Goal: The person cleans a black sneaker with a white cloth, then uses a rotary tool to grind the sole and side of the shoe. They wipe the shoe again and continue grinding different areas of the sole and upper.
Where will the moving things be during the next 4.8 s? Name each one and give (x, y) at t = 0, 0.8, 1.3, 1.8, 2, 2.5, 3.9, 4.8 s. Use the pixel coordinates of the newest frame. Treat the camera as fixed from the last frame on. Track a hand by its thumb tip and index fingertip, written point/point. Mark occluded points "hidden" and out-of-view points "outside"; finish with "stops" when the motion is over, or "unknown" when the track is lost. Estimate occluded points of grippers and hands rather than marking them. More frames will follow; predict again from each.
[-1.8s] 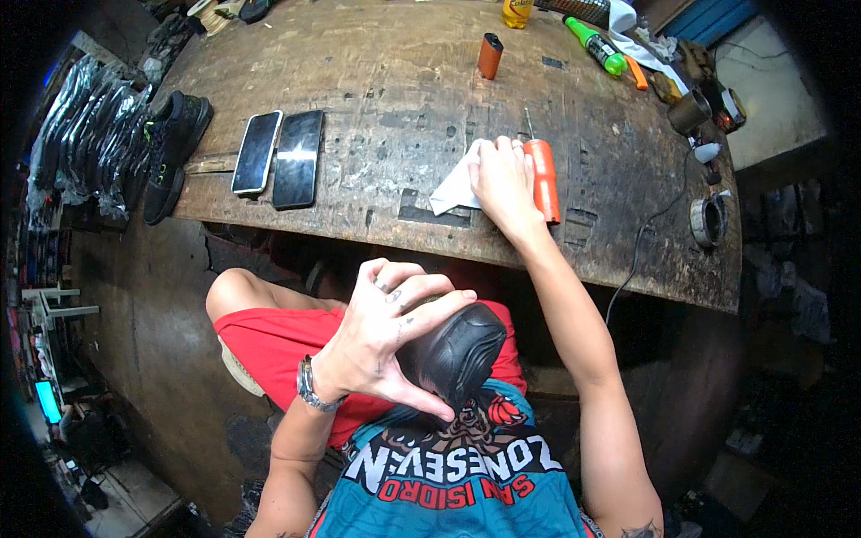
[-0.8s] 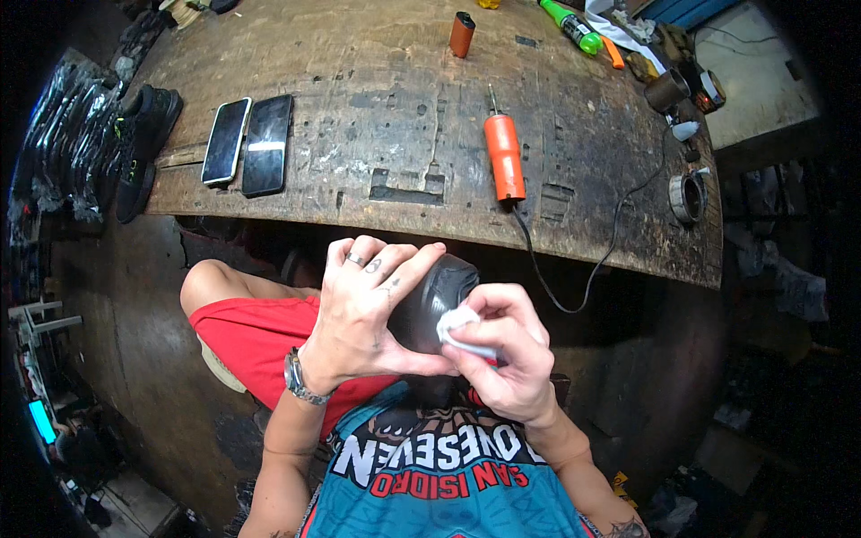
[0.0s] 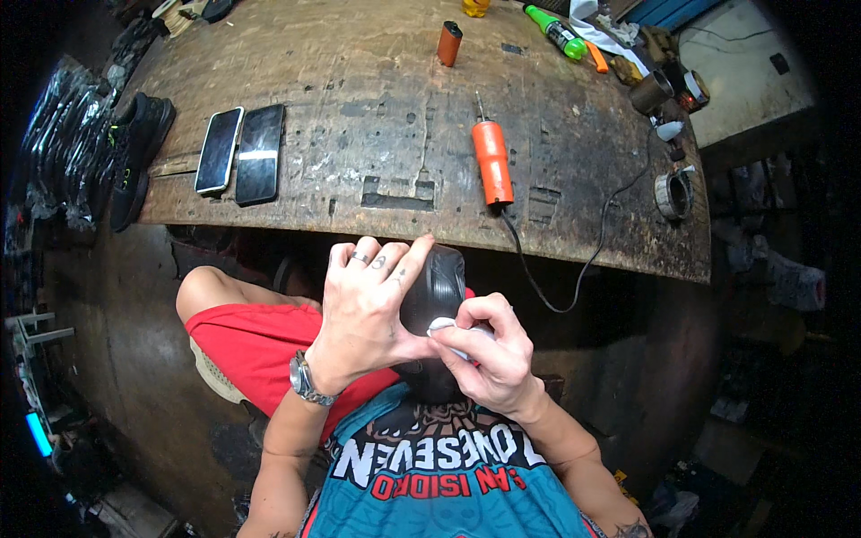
black sneaker with green accents: (433, 303) (422, 312) (356, 326) (354, 344) (337, 358) (339, 298) (315, 294) (316, 293)
white cloth: (443, 328) (490, 335) (453, 315) (401, 209) (374, 161) stops
orange corded rotary tool: (491, 161) (491, 161) (491, 161) (491, 161) (491, 161) (565, 213) (459, 251) (448, 236)
left hand: (448, 336)/(428, 234) (438, 340)/(416, 237) (317, 350)/(300, 247) (309, 377)/(299, 271) (299, 413)/(267, 297) (336, 396)/(216, 339) (212, 372)/(206, 324) (191, 366)/(200, 318)
right hand: (431, 341)/(436, 331) (471, 331)/(475, 322) (465, 320)/(445, 287) (421, 212)/(433, 173) (466, 170)/(503, 123) (570, 252)/(554, 173) (440, 297)/(450, 246) (439, 281)/(441, 227)

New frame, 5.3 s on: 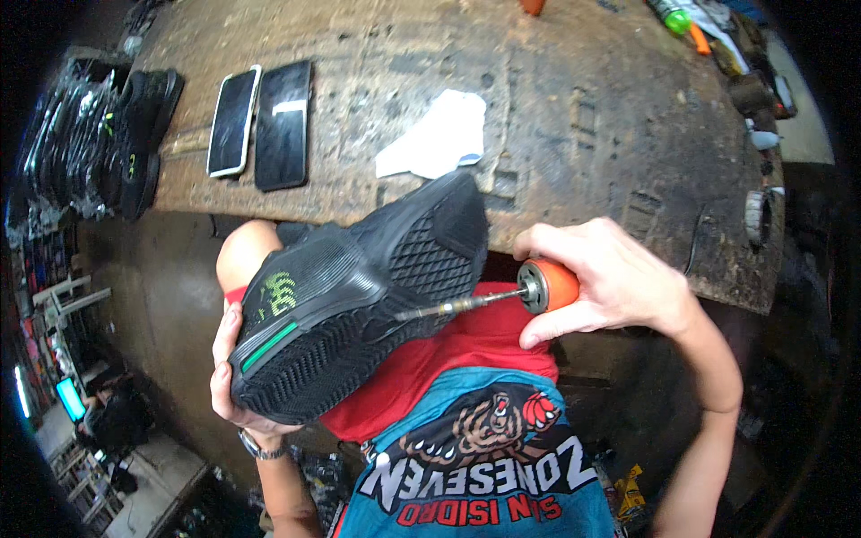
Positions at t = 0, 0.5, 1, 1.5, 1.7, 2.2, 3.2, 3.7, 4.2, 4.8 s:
black sneaker with green accents: (357, 296) (357, 280) (356, 277) (355, 280) (361, 283) (363, 303) stops
orange corded rotary tool: (554, 285) (728, 273) (783, 270) (785, 266) (785, 267) (651, 356) (561, 263) (558, 261) (561, 260) (566, 261)
left hand: (290, 395)/(222, 359) (327, 377)/(201, 326) (327, 380)/(206, 323) (325, 373)/(210, 327) (333, 376)/(210, 329) (371, 390)/(242, 329) unknown
right hand: (531, 344)/(534, 262) (740, 255)/(705, 212) (781, 256)/(776, 238) (783, 251)/(775, 235) (784, 253)/(775, 236) (645, 352)/(637, 268) (544, 282)/(554, 261) (539, 286)/(549, 261) (542, 284)/(551, 257) (540, 290)/(543, 260)

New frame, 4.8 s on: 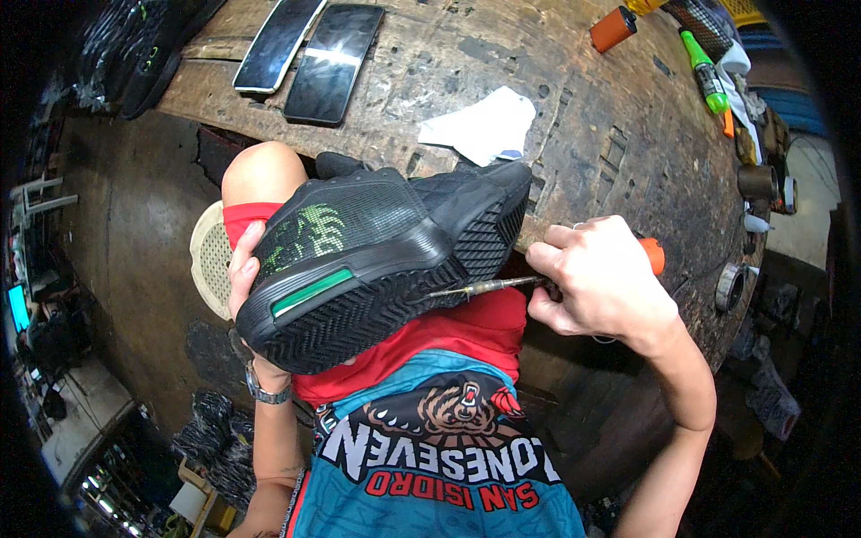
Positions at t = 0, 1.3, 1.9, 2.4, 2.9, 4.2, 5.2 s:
orange corded rotary tool: (589, 270) (589, 270) (588, 289) stops
right hand: (542, 292)/(552, 266) (544, 293)/(550, 264) (542, 302)/(560, 284) (542, 301)/(558, 283) (541, 301)/(549, 274) (544, 302)/(556, 278) (544, 304)/(556, 283)

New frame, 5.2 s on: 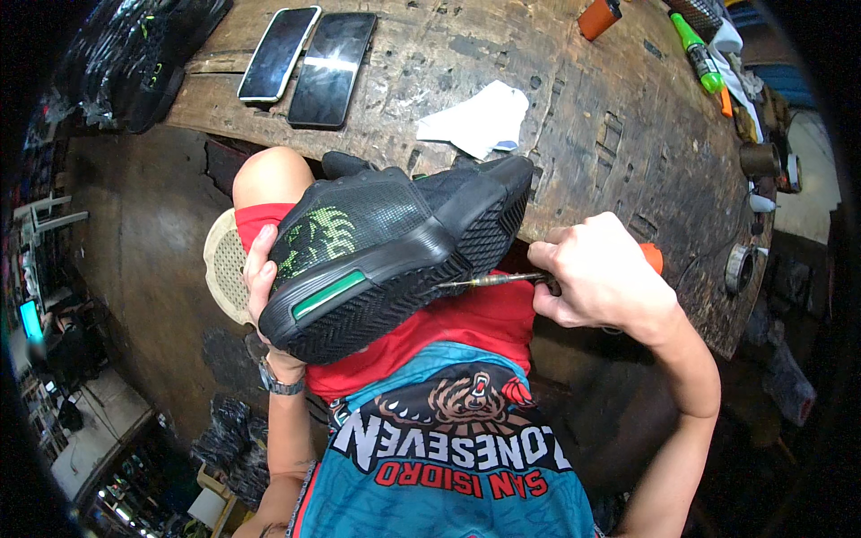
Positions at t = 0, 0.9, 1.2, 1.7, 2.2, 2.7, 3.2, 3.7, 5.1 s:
orange corded rotary tool: (589, 269) (586, 262) (587, 262) (573, 263) (572, 265) (573, 259) (571, 255) stops
left hand: (328, 301)/(270, 261) (358, 316)/(274, 260) (361, 320)/(274, 261) (361, 313)/(276, 258) (370, 329)/(272, 258) stops
right hand: (548, 290)/(559, 269) (544, 280)/(558, 261) (541, 280)/(554, 264) (528, 287)/(537, 263) (530, 282)/(539, 261) (536, 275)/(544, 255) stops

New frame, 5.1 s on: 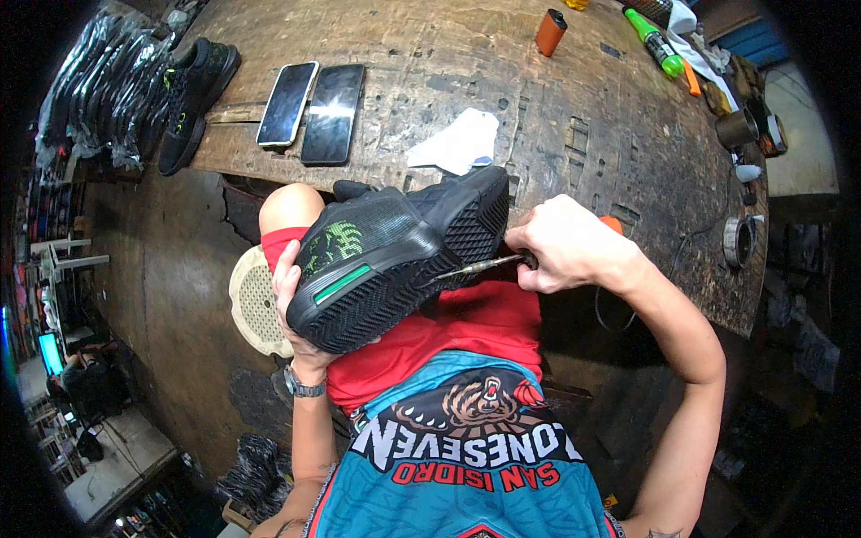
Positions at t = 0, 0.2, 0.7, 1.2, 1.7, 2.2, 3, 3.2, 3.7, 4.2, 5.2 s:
black sneaker with green accents: hidden (394, 255) (402, 274) (414, 291) (424, 295) stops
orange corded rotary tool: (557, 245) (562, 247) (551, 357) (516, 436) (506, 434) (502, 438) (497, 441) (496, 437) (487, 436) (490, 438) (494, 442)
right hand: (529, 269)/(529, 251) (531, 269)/(535, 251) (510, 348)/(536, 347) (475, 382)/(494, 405) (487, 364)/(475, 405) (484, 365)/(468, 412) (482, 365)/(465, 414) (485, 359)/(466, 410) (480, 359)/(460, 406) (479, 360)/(462, 405) (475, 371)/(464, 410)

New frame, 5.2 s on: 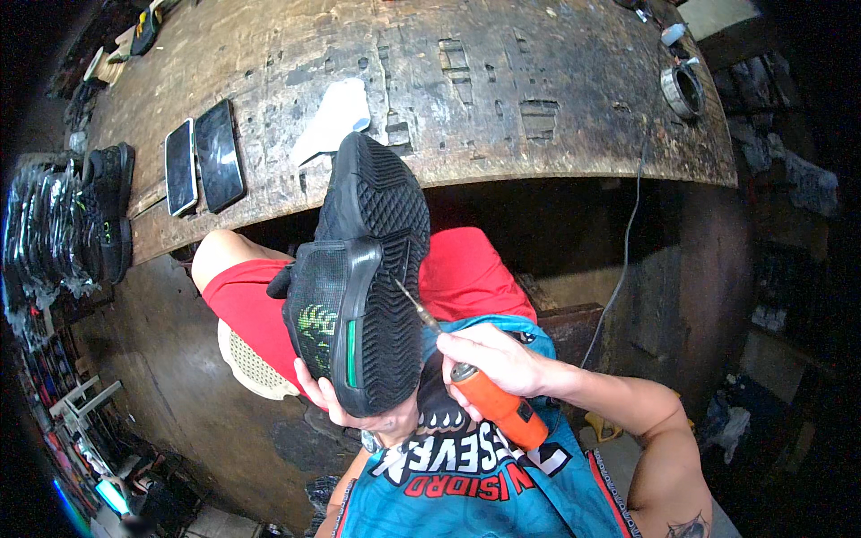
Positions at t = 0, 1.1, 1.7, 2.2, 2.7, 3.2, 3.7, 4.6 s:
black sneaker with green accents: (363, 276) (393, 265) (389, 266) (383, 264) (380, 263) (377, 264) (372, 267) (365, 269)
orange corded rotary tool: (495, 403) (514, 380) (502, 383) (501, 374) (500, 370) (504, 365) (499, 376) (500, 384)
left hand: (419, 357)/(320, 385) (450, 390)/(337, 325) (452, 386)/(354, 317) (451, 386)/(357, 312) (447, 385)/(357, 310) (447, 386)/(354, 312) (437, 391)/(352, 310) (430, 398)/(358, 306)
right hand: (439, 336)/(451, 380) (466, 302)/(473, 359) (459, 320)/(466, 360) (452, 317)/(471, 347) (450, 324)/(476, 343) (450, 329)/(476, 341) (443, 325)/(464, 346) (439, 335)/(465, 351)

